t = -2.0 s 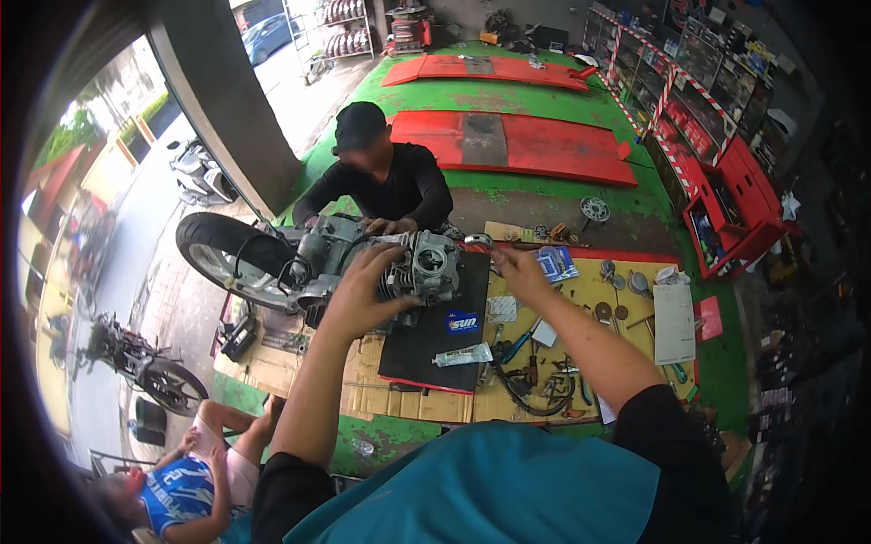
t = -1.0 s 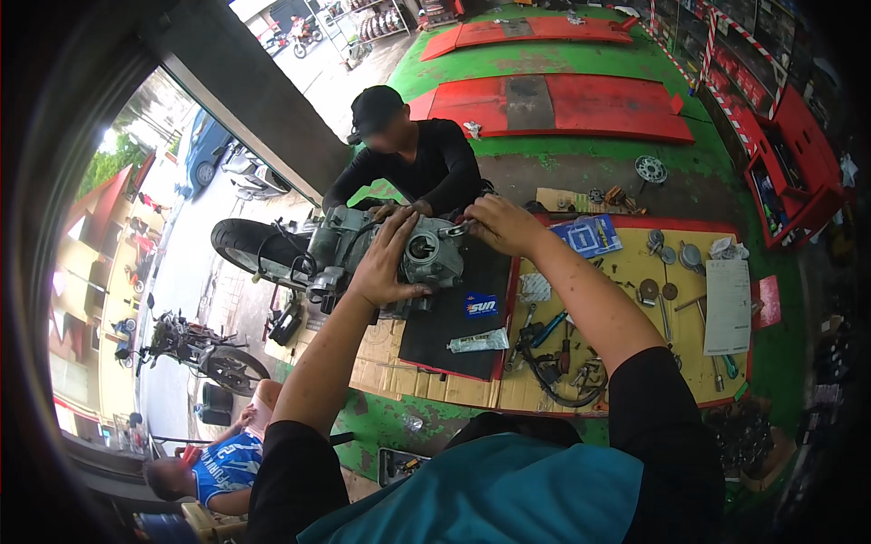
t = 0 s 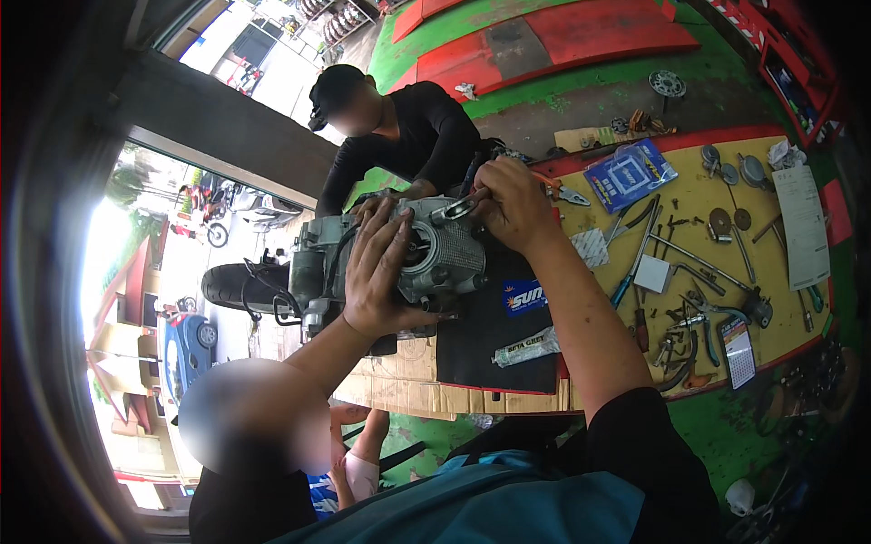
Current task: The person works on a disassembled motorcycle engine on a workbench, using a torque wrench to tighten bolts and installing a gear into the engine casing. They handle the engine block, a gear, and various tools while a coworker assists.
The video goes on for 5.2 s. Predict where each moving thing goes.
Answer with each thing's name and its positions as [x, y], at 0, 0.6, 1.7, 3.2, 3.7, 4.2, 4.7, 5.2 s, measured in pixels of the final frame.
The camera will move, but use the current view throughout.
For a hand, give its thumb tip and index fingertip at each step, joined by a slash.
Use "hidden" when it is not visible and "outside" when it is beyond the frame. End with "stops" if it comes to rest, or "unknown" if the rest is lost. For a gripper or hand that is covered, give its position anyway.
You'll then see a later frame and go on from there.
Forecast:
motorcycle engine with rear wheel: [346, 261] [343, 262] [339, 271] [345, 273] [343, 272] [345, 272] [342, 275] [327, 284]
ratchet torque wrench with socket: [474, 204] [473, 204] [480, 200] [543, 256] [541, 269] [560, 265] [572, 267] [557, 263]
left hand: [452, 310]/[411, 217] [449, 310]/[394, 210] [453, 306]/[389, 204] [459, 305]/[402, 205] [459, 304]/[402, 204] [466, 299]/[412, 202] [474, 306]/[416, 209] [426, 359]/[417, 303]
right hand: [464, 213]/[487, 191] [462, 211]/[490, 203] [473, 207]/[490, 217] [539, 263]/[537, 251] [537, 283]/[545, 291] [553, 267]/[563, 312] [568, 267]/[577, 312] [551, 259]/[562, 301]

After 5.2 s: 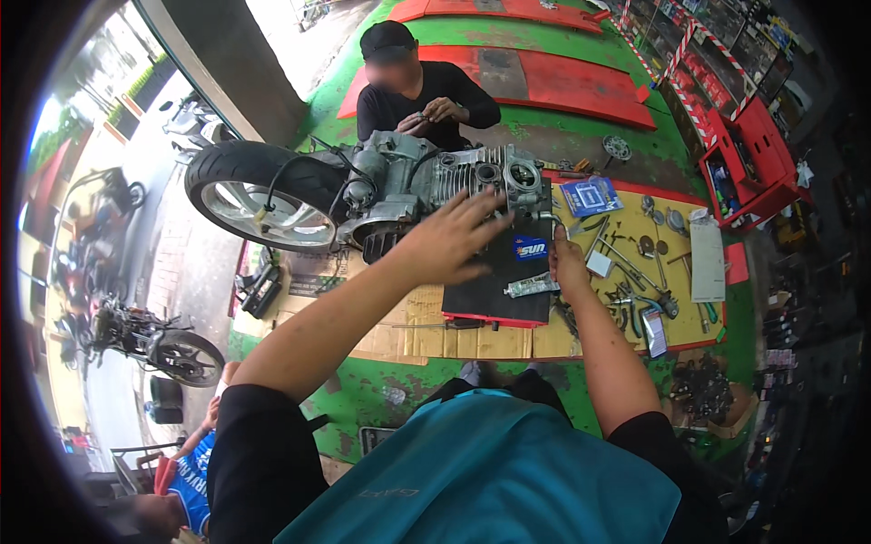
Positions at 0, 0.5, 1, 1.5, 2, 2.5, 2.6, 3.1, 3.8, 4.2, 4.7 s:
motorcycle engine with rear wheel: [411, 184] [418, 179] [415, 173] [418, 179] [411, 187] [413, 187] [414, 187] [427, 180] [434, 177] [423, 178] [424, 177]
ratchet torque wrench with socket: [559, 228] [547, 228] [540, 243] [543, 264] [538, 276] [543, 278] [543, 282] [545, 280] [569, 247] [544, 228] [544, 229]
left hand: [484, 267]/[509, 214] [421, 263]/[441, 241] [405, 282]/[425, 263] [404, 286]/[414, 274] [410, 280]/[421, 273] [407, 272]/[425, 272] [408, 270]/[424, 270] [418, 278]/[432, 271] [434, 274]/[447, 254] [428, 268]/[434, 252] [424, 270]/[432, 256]
right hand: [558, 224]/[554, 257] [551, 229]/[546, 259] [549, 242]/[546, 279] [540, 266]/[535, 279] [529, 273]/[532, 283] [535, 274]/[534, 284] [535, 275]/[533, 289] [541, 272]/[534, 302] [572, 249]/[560, 275] [546, 231]/[537, 244] [547, 233]/[540, 265]

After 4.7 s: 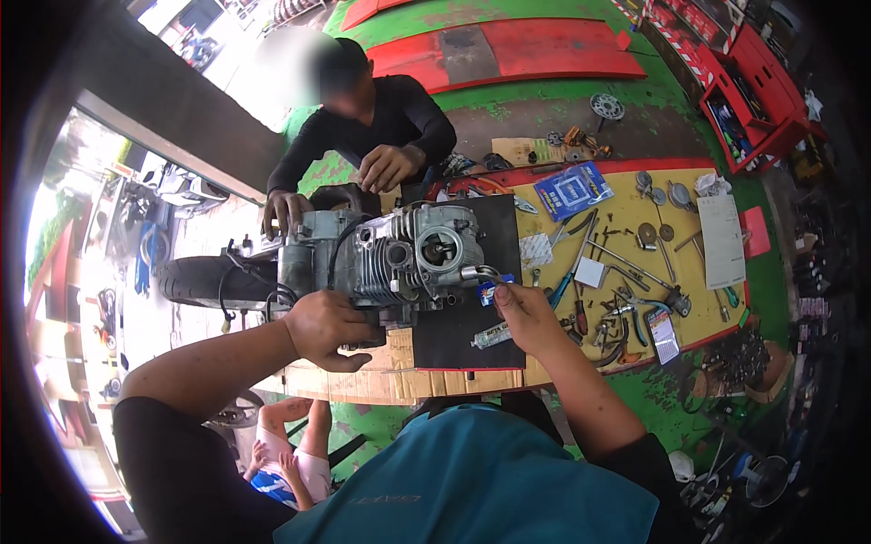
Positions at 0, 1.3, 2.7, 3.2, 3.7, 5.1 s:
ratchet torque wrench with socket: [495, 277] [506, 287] [505, 250] [502, 249] [507, 253] [491, 239]
left hand: [363, 357]/[370, 340] [368, 358]/[366, 345] [359, 362]/[356, 348] stops
right hand: [494, 288]/[500, 314] [503, 292]/[506, 333] [507, 252]/[508, 279] [498, 249]/[503, 279] [502, 251]/[509, 287] [487, 247]/[492, 248]

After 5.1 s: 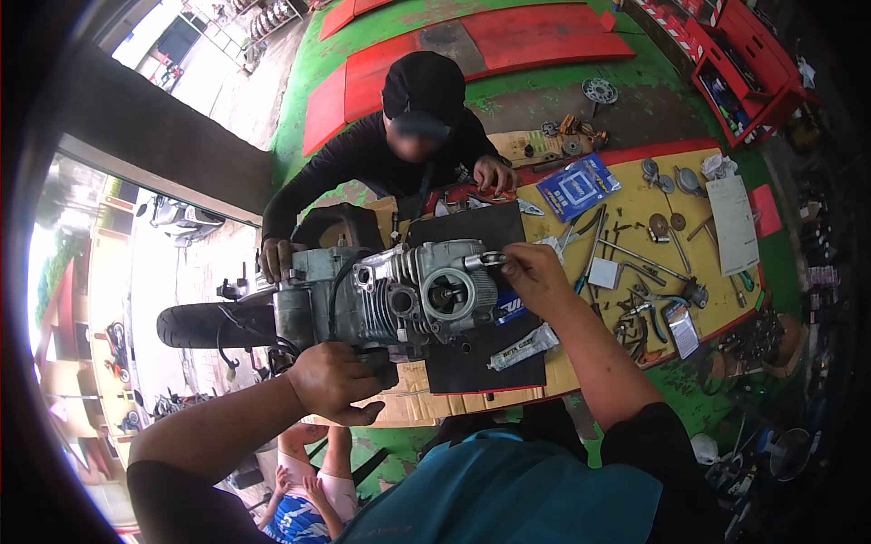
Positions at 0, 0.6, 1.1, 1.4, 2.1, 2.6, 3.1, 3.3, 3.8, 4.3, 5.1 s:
ratchet torque wrench with socket: [501, 258] [498, 249] [504, 246] [508, 248] [510, 241] [514, 246] [516, 249] [539, 276] [512, 308] [522, 298] [519, 301]
right hand: [497, 268]/[503, 267] [495, 253]/[504, 261] [502, 259]/[504, 267] [507, 259]/[508, 272] [506, 257]/[511, 283] [505, 262]/[510, 282] [514, 261]/[514, 277] [532, 287]/[530, 298] [512, 322]/[522, 324] [517, 318]/[515, 310] [526, 304]/[522, 355]

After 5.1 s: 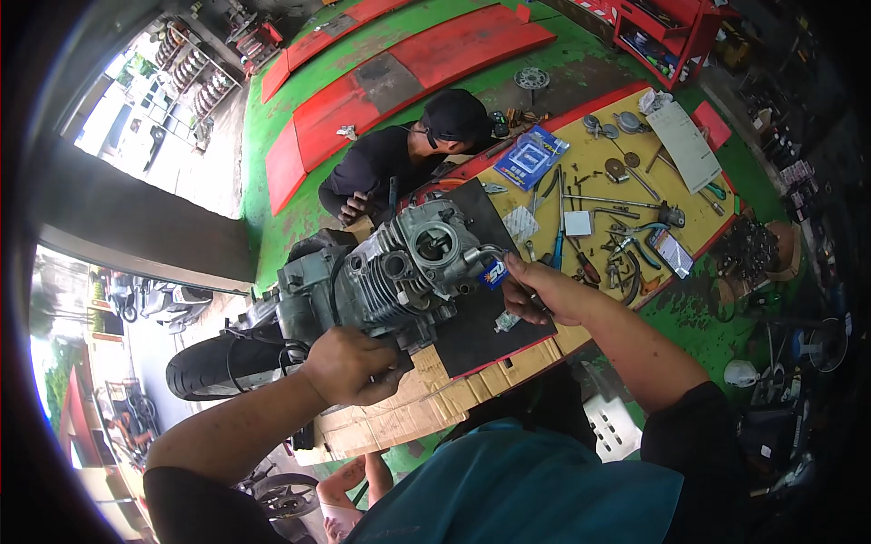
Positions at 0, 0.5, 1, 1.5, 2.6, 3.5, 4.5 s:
ratchet torque wrench with socket: [504, 256] [504, 269] [512, 255] [610, 263] [624, 220] stops
thin metal pick tool: hidden hidden hidden hidden hidden [577, 172] [456, 196]
left hand: [394, 377]/[380, 370] [393, 389]/[379, 384] [396, 377]/[383, 372] [391, 366]/[372, 327] [527, 395]/[493, 388] [477, 393]/[433, 381] [385, 220]/[397, 169]
right hand: [508, 248]/[522, 301] [505, 281]/[526, 323] [522, 259]/[532, 301] [608, 275]/[609, 271] [561, 206]/[572, 201] [581, 164]/[581, 164] [469, 187]/[471, 168]

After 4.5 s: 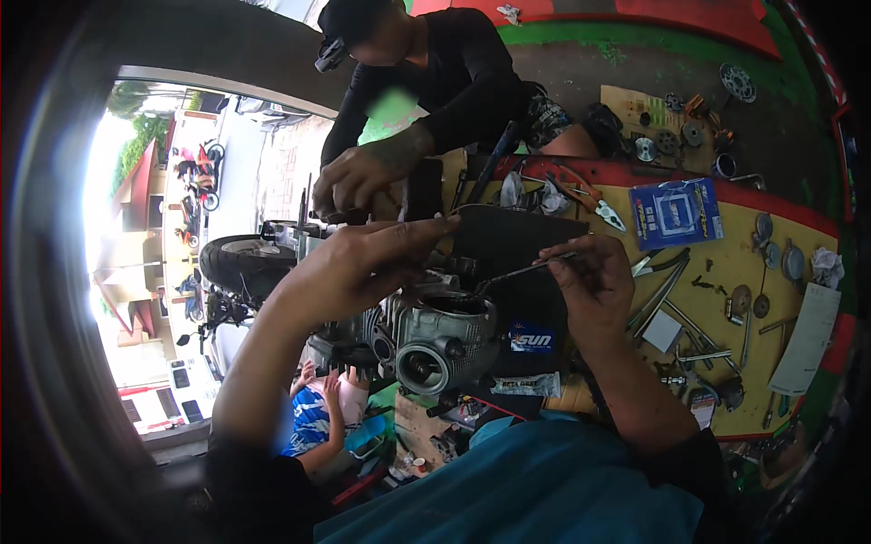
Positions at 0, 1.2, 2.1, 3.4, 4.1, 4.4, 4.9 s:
thin metal pick tool: [528, 268] [519, 257] [532, 262] [493, 292] [474, 292] hidden hidden
left hand: [409, 276]/[453, 219] [442, 258]/[431, 248] [461, 307]/[464, 304] [449, 312]/[466, 308] [418, 267]/[445, 237] [370, 286]/[378, 234] [402, 435]/[386, 413]
right hand: [554, 263]/[573, 241] [540, 266]/[559, 249] [556, 269]/[575, 250] [497, 306]/[502, 290] [485, 301]/[471, 278] [463, 267]/[465, 259] [705, 352]/[697, 348]

